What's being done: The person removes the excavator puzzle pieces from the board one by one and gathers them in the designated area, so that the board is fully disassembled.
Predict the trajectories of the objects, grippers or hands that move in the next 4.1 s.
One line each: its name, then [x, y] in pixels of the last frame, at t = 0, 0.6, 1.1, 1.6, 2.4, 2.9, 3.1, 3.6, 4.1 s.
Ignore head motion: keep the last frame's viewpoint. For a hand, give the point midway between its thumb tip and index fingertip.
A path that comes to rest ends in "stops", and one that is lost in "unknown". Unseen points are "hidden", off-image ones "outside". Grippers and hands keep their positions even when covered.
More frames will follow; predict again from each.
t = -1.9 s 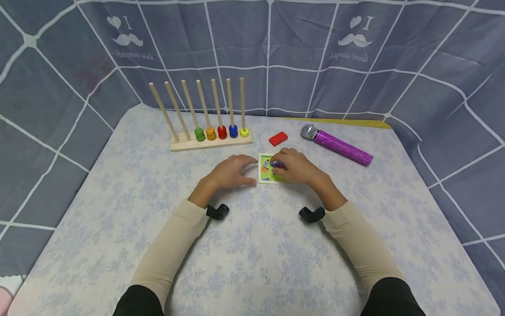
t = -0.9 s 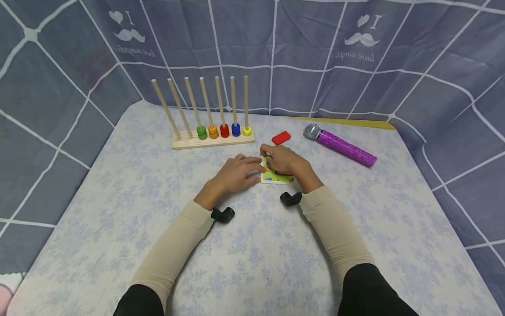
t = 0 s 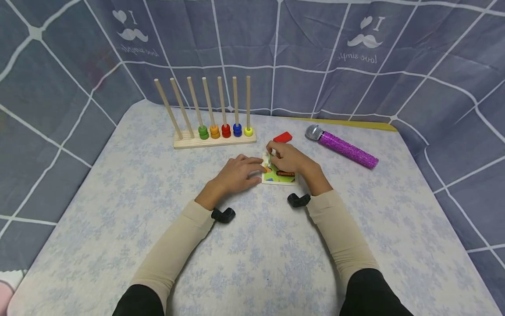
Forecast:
green jigsaw corner piece with excavator arm: [269, 159] [269, 160] [269, 160] [268, 159] [276, 156] [276, 158] [276, 157] [308, 160] [317, 167]
right hand: [268, 156] [267, 160] [264, 160] [264, 157] [269, 157] [269, 160] [269, 158] [303, 162] [314, 170]

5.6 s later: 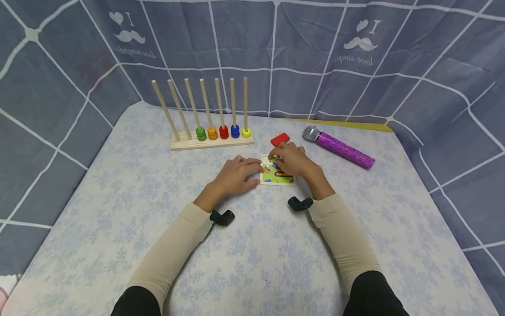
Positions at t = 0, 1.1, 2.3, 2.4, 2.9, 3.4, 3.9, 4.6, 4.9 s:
green jigsaw edge piece with cab front: [276, 159] [278, 160] [325, 169] stops
right hand: [269, 161] [275, 160] [330, 169] [330, 171] [330, 171] [331, 168] [300, 167] [281, 164] [282, 165]

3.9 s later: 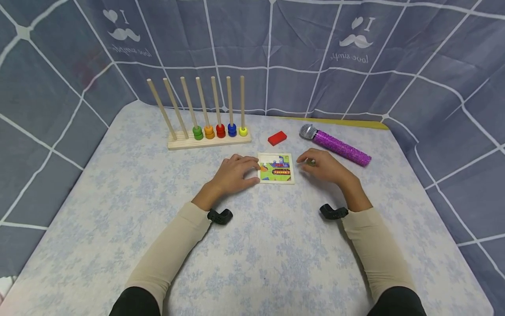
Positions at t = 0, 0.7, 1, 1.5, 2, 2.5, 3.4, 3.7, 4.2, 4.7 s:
green jigsaw corner piece with cab rear: [286, 159] [286, 159] [286, 159] [284, 160] [285, 160] [283, 161] [287, 159] [288, 159] [296, 154] [340, 167]
right hand: [298, 165] [278, 163] [279, 163] [279, 166] [278, 166] [277, 166] [279, 162] [280, 162] [289, 157] [337, 167]

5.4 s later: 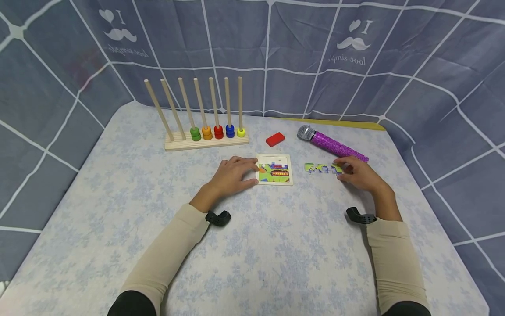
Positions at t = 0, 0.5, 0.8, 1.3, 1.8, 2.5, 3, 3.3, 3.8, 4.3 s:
jigsaw piece with orange bucket: [264, 169] [264, 169] [264, 169] [264, 169] [264, 169] [264, 169] [263, 170] [264, 169] [268, 164] [312, 178]
right hand: [335, 170] [334, 171] [331, 167] [276, 170] [266, 168] [266, 168] [267, 168] [266, 168] [271, 160] [315, 178]

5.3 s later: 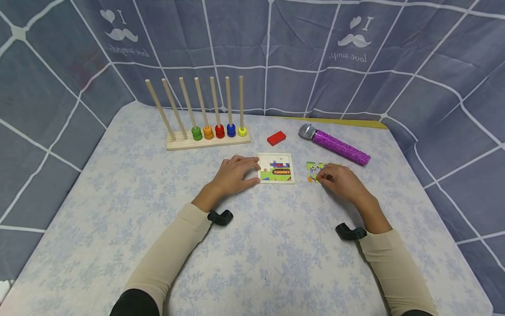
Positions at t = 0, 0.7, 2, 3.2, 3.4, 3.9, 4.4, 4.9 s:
purple and red jigsaw center piece: [276, 168] [276, 168] [276, 166] [329, 176] stops
right hand: [316, 181] [307, 174] [275, 169] [329, 181] [329, 180] [329, 180] [322, 170] [287, 166]

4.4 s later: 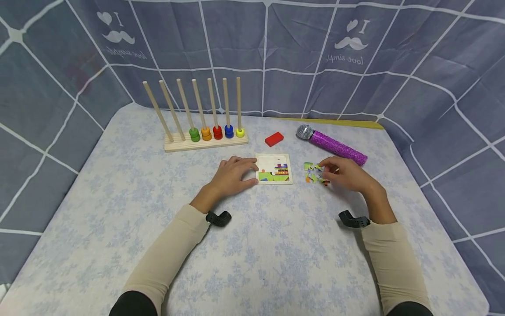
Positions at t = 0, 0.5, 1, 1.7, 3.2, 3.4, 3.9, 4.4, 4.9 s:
jigsaw edge piece with excavator rear body: [283, 169] [283, 169] [283, 168] [283, 167] [338, 178] stops
right hand: [318, 171] [284, 167] [283, 168] [282, 170] [340, 180] [342, 182] [340, 181] [340, 180] [337, 174]

